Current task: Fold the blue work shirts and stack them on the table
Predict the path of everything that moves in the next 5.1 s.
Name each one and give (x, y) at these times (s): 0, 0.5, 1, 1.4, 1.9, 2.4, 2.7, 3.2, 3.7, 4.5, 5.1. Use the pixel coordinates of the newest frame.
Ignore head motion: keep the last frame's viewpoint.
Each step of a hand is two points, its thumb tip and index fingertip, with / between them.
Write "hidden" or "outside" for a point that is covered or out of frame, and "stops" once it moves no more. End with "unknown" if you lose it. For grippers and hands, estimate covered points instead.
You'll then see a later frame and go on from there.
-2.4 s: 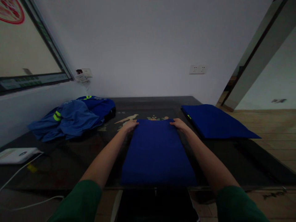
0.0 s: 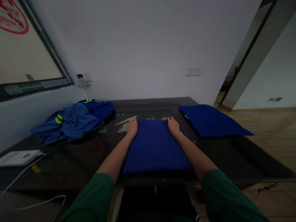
left hand: (136, 122)/(136, 120) (152, 127)/(151, 122) (146, 125)/(141, 121) (143, 124)/(138, 120) (172, 135)/(171, 127) (171, 134)/(170, 128) (167, 133)/(170, 127) (162, 162)/(164, 147) (149, 168)/(152, 151) (145, 170)/(147, 152) unknown
right hand: (169, 121)/(167, 119) (154, 128)/(154, 123) (163, 125)/(165, 121) (163, 122)/(163, 119) (191, 157)/(188, 149) (186, 166)/(183, 156) (191, 154)/(188, 148) (154, 158)/(154, 145) (168, 157)/(168, 145) (148, 170)/(146, 152) (175, 141)/(176, 133)

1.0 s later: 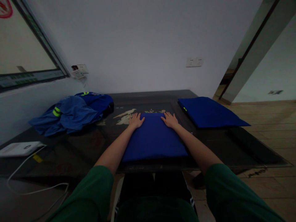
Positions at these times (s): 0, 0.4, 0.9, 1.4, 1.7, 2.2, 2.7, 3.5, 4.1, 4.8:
dark blue work shirt: (153, 136) (152, 133) (153, 133) (153, 132) (153, 134) (151, 130) (150, 133) (151, 132) stops
left hand: (144, 117)/(140, 113) (141, 115)/(136, 112) (169, 125)/(169, 119) (169, 125)/(169, 119) (165, 124)/(168, 118) (160, 150)/(161, 137) (147, 155)/(150, 141) (143, 157)/(145, 142) unknown
right hand: (161, 117)/(163, 113) (161, 114)/(161, 110) (188, 145)/(185, 138) (182, 154)/(179, 145) (188, 142)/(185, 137) (152, 147)/(152, 135) (165, 146)/(166, 135) (145, 158)/(144, 141) (173, 131)/(174, 124) (172, 128)/(168, 120)

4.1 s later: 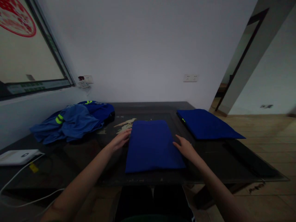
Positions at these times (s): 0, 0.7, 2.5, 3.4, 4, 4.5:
dark blue work shirt: (152, 144) (156, 139) (207, 118) (208, 122) stops
light blue work shirt: (69, 123) (69, 123) (69, 123) (69, 123) (73, 121) (76, 118)
right hand: (173, 142)/(173, 135) (172, 139)/(168, 131) (225, 122)/(221, 120) unknown

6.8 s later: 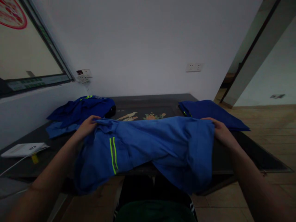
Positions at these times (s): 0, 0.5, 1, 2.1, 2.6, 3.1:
light blue work shirt: (146, 145) (141, 149) (136, 150) (144, 147) (156, 141) (159, 140)
left hand: (104, 122)/(102, 120) (91, 132)/(92, 133) (78, 157)/(73, 164) (109, 129)/(107, 128) (113, 120)/(116, 115) (108, 141)/(112, 135)
right hand: (202, 127)/(200, 122) (209, 134)/(207, 132) (159, 133)/(156, 128) (181, 125)/(180, 121) (137, 139)/(137, 129) (135, 134)/(130, 129)

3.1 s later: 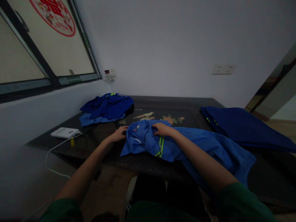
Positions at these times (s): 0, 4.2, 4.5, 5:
light blue work shirt: (183, 145) (170, 136) (166, 146) (165, 145)
left hand: (129, 137)/(132, 132) (134, 66)/(126, 69) (149, 114)/(149, 109) (162, 115)/(165, 114)
right hand: (155, 134)/(150, 129) (225, 58)/(227, 58) (194, 115)/(191, 114) (175, 120)/(172, 119)

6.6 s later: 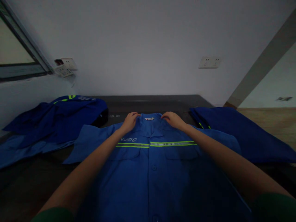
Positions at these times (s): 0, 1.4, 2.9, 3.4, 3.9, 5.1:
light blue work shirt: (152, 170) (153, 165) (150, 164) (151, 163) (150, 163) (151, 166)
left hand: (135, 119)/(141, 116) (143, 123)/(143, 117) (162, 118)/(161, 117) (163, 113)/(160, 115) (142, 122)/(141, 116) (143, 124)/(139, 117)
right hand: (164, 119)/(160, 120) (144, 113)/(140, 112) (159, 131)/(158, 125) (158, 131)/(158, 125) (156, 124)/(158, 117) (148, 124)/(152, 118)

